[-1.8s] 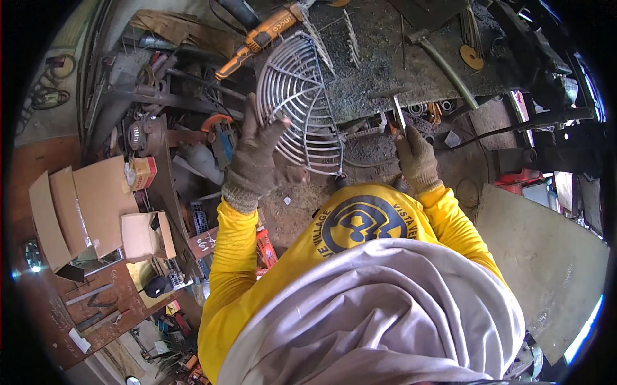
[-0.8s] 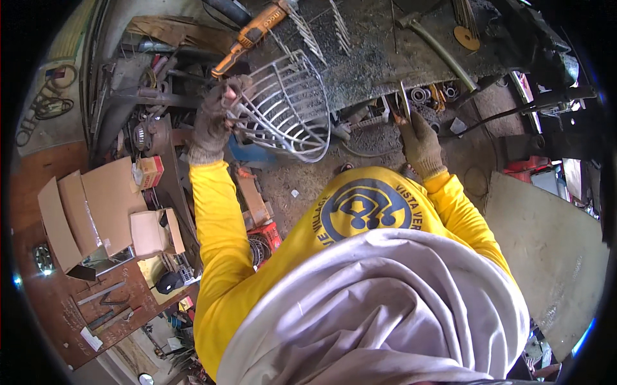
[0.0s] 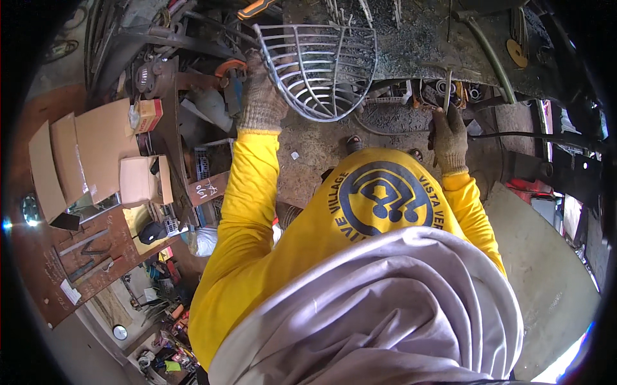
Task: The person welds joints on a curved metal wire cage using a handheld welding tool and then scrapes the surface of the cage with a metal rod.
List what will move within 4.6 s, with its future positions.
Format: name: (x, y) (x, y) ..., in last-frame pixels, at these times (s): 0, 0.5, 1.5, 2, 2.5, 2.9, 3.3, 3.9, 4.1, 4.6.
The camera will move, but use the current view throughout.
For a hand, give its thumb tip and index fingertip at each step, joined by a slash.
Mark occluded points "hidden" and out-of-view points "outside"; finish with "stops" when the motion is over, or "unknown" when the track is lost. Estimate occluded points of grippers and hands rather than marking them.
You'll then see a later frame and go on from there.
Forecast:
curved metal wire cage: (318, 69) (310, 65) (348, 54) (336, 51) (340, 54) (328, 44) (326, 42) (330, 35) (330, 43) (331, 46)
metal chipping hammer: (447, 93) (444, 90) (423, 79) (413, 77) (408, 78) (416, 80) stops
left hand: (246, 57)/(275, 49) (293, 80)/(268, 59) (317, 72)/(298, 27) (304, 65)/(287, 26) (327, 71)/(305, 27) (337, 77)/(284, 21) (326, 55)/(293, 5) (334, 49)/outside (283, 14)/outside outside
right hand: (438, 108)/(431, 108) (436, 108)/(431, 110) (420, 107)/(424, 93) (412, 103)/(418, 89) (415, 104)/(422, 85) (415, 103)/(419, 87) stops

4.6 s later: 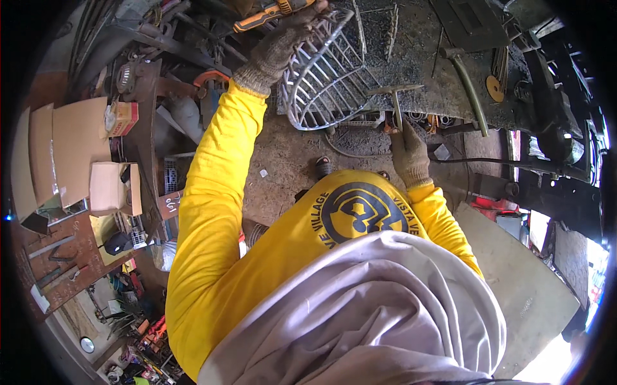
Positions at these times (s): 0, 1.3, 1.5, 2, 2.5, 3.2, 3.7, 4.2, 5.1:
left hand: (307, 24)/(324, 6) (288, 20)/(305, 22) (277, 15)/(302, 17) (293, 46)/(301, 39) (295, 43)/(308, 32) (289, 46)/(306, 31) (293, 33)/(312, 26) (265, 51)/(294, 51) (308, 101)/(299, 86)

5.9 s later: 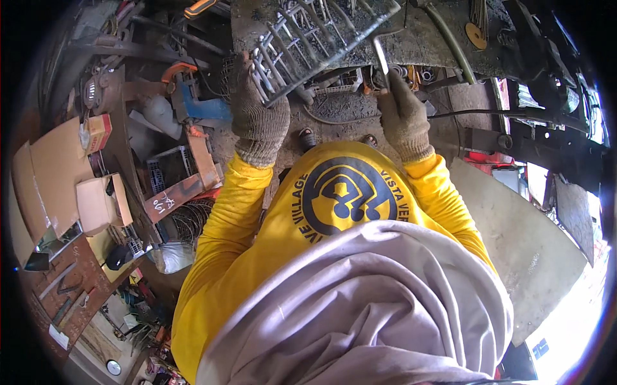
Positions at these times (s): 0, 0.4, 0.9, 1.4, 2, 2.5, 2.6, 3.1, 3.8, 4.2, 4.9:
curved metal wire cage: (313, 43) (309, 44) (324, 43) (322, 45) (314, 43) (312, 45) (319, 45) (356, 58) (347, 53) (360, 63) (332, 55)
metal chipping hammer: (381, 59) (388, 54) (382, 58) (369, 65) (370, 68) (388, 57) (389, 60) (383, 64) (380, 65) (378, 91) (383, 71)
left hand: (272, 78)/(250, 55) (279, 79)/(253, 57) (281, 81)/(259, 57) (283, 81)/(260, 57) (279, 76)/(257, 52) (279, 78)/(261, 55) (286, 83)/(259, 56) (304, 94)/(285, 66) (325, 104)/(291, 65) (324, 116)/(292, 67) (320, 109)/(267, 62)
right hand: (382, 95)/(388, 75) (384, 93)/(391, 71) (383, 92)/(391, 69) (379, 93)/(387, 67) (381, 94)/(384, 70) (387, 86)/(392, 66) (384, 93)/(388, 78) (382, 99)/(386, 79) (383, 97)/(390, 71) (384, 109)/(388, 83) (385, 101)/(392, 74)

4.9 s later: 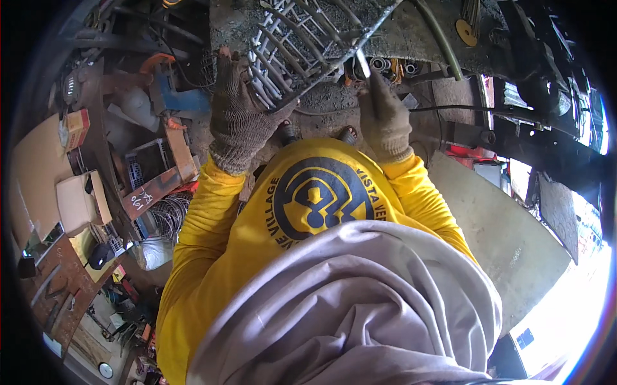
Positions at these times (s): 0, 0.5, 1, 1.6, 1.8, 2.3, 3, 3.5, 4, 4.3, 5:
curved metal wire cage: (308, 46) (307, 42) (322, 32) (311, 41) (302, 41) (305, 41) (310, 48) (303, 48) (292, 45) stops
metal chipping hammer: (362, 64) (366, 70) (360, 68) (363, 68) (376, 67) (365, 70) (367, 62) (358, 64) (355, 67) (355, 67) (361, 72)
left hand: (294, 103)/(240, 55) (294, 100)/(254, 55) (298, 106)/(255, 55) (288, 108)/(249, 49) (286, 107)/(242, 48) (290, 107)/(246, 49) (295, 114)/(250, 58) (298, 115)/(254, 59) (296, 113)/(254, 58) (297, 120)/(244, 58) (294, 114)/(248, 57)
right hand: (364, 94)/(372, 67) (367, 96)/(371, 69) (361, 96)/(362, 83) (368, 96)/(371, 78) (372, 96)/(378, 75) (369, 96)/(377, 73) (366, 97)/(378, 70) (363, 97)/(376, 70) (358, 100)/(369, 74) stops

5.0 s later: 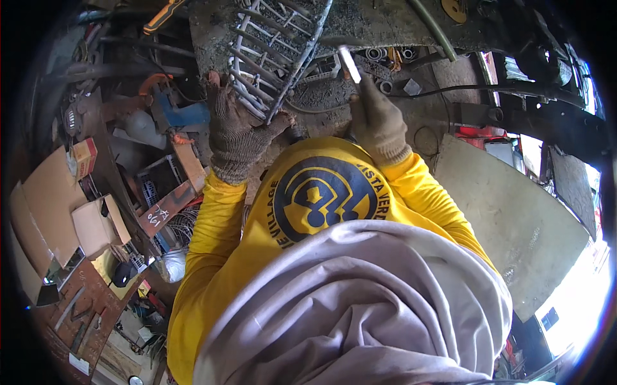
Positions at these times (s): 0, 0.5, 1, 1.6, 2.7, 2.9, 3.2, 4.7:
curved metal wire cage: (277, 53) (280, 54) (285, 52) (279, 52) (311, 39) (296, 39) stops
metal chipping hammer: (350, 66) (361, 54) (342, 75) (342, 70) (369, 60) (359, 51) (358, 50) (351, 67)
left hand: (287, 119)/(233, 71) (286, 120)/(222, 71) (288, 117)/(227, 70) (291, 117)/(222, 69) (284, 89)/(243, 39) (282, 90)/(238, 44) (280, 93)/(233, 42) (285, 95)/(242, 46)
right hand: (350, 99)/(356, 70) (355, 90)/(363, 63) (358, 108)/(359, 78) (358, 101)/(359, 73) (359, 90)/(363, 69) (360, 87)/(366, 64) (361, 87)/(367, 63) (366, 95)/(370, 69)

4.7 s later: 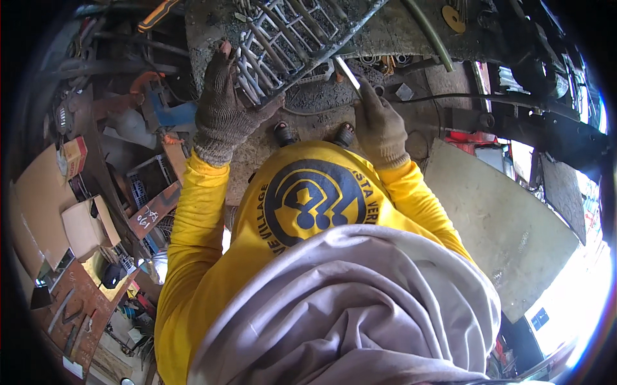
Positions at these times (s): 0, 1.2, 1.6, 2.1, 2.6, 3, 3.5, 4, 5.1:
curved metal wire cage: (294, 40) (291, 39) (295, 39) (293, 38) (295, 40) (299, 37) (308, 43) (291, 43) (287, 46)
metal chipping hammer: (347, 74) (338, 79) (353, 74) (338, 81) (361, 77) (346, 84) (346, 86) (340, 83) (359, 77)
left hand: (279, 101)/(237, 49) (280, 102)/(226, 48) (282, 103)/(227, 48) (280, 101)/(233, 47) (278, 102)/(237, 53) (277, 103)/(240, 54) (287, 99)/(243, 47) (286, 96)/(251, 54) (285, 100)/(240, 52)
right hand: (360, 103)/(366, 77) (349, 106)/(354, 88) (352, 104)/(355, 89) (348, 105)/(352, 77) (354, 103)/(362, 75) (353, 109)/(358, 85) (353, 115)/(356, 91) (348, 108)/(351, 85) (355, 104)/(363, 76)

